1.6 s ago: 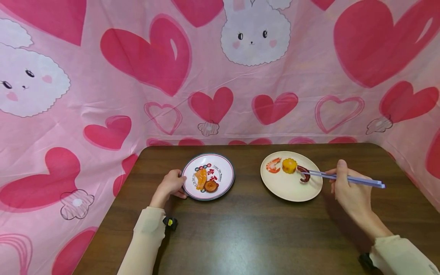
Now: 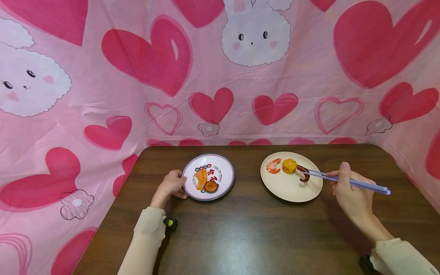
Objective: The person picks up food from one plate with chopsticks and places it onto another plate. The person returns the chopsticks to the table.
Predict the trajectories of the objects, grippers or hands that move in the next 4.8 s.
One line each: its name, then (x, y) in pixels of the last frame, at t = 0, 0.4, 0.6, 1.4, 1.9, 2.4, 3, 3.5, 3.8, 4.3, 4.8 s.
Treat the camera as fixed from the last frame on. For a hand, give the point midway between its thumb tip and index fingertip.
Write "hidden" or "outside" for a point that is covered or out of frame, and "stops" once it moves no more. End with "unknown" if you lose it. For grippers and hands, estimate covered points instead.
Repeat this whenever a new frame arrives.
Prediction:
pair of lavender chopsticks: (347, 181) (347, 182) (347, 181) (343, 179) (336, 177) (330, 175) (323, 173) (313, 170) (305, 168) (297, 166) (287, 167)
dark red octopus tentacle: (305, 173) (303, 172) (302, 171) (298, 170) (292, 168) (286, 166) (279, 165) (272, 164) (266, 164) (259, 163) (251, 164)
right hand: (339, 171) (338, 171) (338, 171) (333, 169) (327, 167) (321, 164) (314, 162) (304, 160) (296, 159) (287, 158) (277, 159)

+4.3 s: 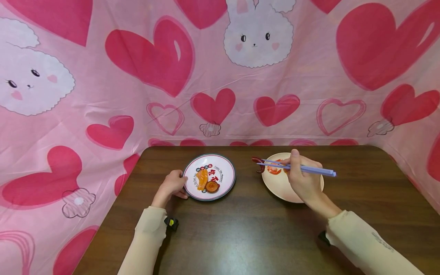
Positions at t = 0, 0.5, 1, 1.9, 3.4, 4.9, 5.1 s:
pair of lavender chopsticks: (298, 167) (288, 168) (279, 168) (263, 172) (241, 175) (237, 176) (237, 176)
dark red octopus tentacle: (261, 163) (252, 165) (245, 166) (232, 171) (221, 177) stops
right hand: (289, 159) (278, 160) (271, 161) (253, 164) (232, 171) stops

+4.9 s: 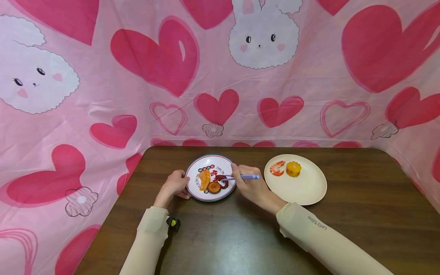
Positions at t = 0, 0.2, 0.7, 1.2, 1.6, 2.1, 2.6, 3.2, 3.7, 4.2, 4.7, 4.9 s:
pair of lavender chopsticks: (241, 177) (241, 177) (241, 176) (243, 175) (244, 174) (245, 174) (245, 175) (248, 175) (249, 175) (253, 173) (261, 173) (264, 173)
right hand: (233, 175) (233, 175) (233, 173) (232, 172) (233, 171) (235, 170) (234, 174) (236, 173) (234, 172) (238, 170) (250, 167) (252, 167)

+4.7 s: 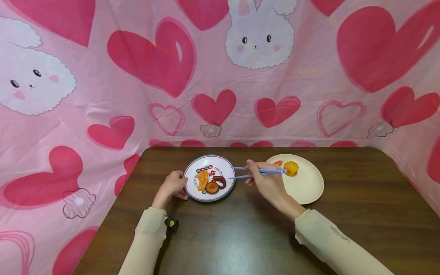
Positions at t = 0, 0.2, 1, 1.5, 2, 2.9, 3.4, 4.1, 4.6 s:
pair of lavender chopsticks: (258, 173) (261, 172) (275, 170) (277, 169) (285, 170) (304, 171) (314, 172) (324, 172) (326, 169)
right hand: (247, 167) (250, 167) (265, 164) (265, 164) (275, 163) (295, 160) (304, 161) (315, 160) (317, 158)

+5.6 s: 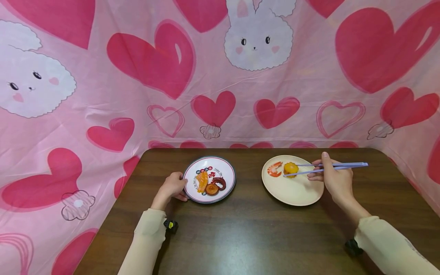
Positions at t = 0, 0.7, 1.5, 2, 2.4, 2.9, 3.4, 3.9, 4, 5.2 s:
round yellow pastry: (291, 169) (291, 169) (293, 170) (293, 171) (292, 171) (292, 171) (290, 171) (287, 170) (286, 170) (278, 171)
right hand: (320, 159) (325, 157) (330, 159) (332, 160) (331, 160) (331, 160) (330, 159) (328, 158) (327, 158) (320, 159)

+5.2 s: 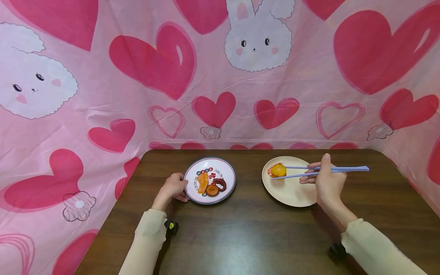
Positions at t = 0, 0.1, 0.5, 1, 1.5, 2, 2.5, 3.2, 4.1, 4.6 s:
pair of lavender chopsticks: (321, 171) (320, 171) (317, 171) (312, 170) (306, 167) (299, 167) (291, 166) (280, 164) (266, 162) (262, 162)
round yellow pastry: (278, 171) (277, 171) (275, 171) (270, 170) (265, 169) (258, 168) (252, 168) (243, 168) (233, 168) (230, 169)
right hand: (320, 159) (319, 159) (316, 159) (311, 158) (304, 157) (297, 155) (290, 155) (279, 153) (265, 152) (260, 152)

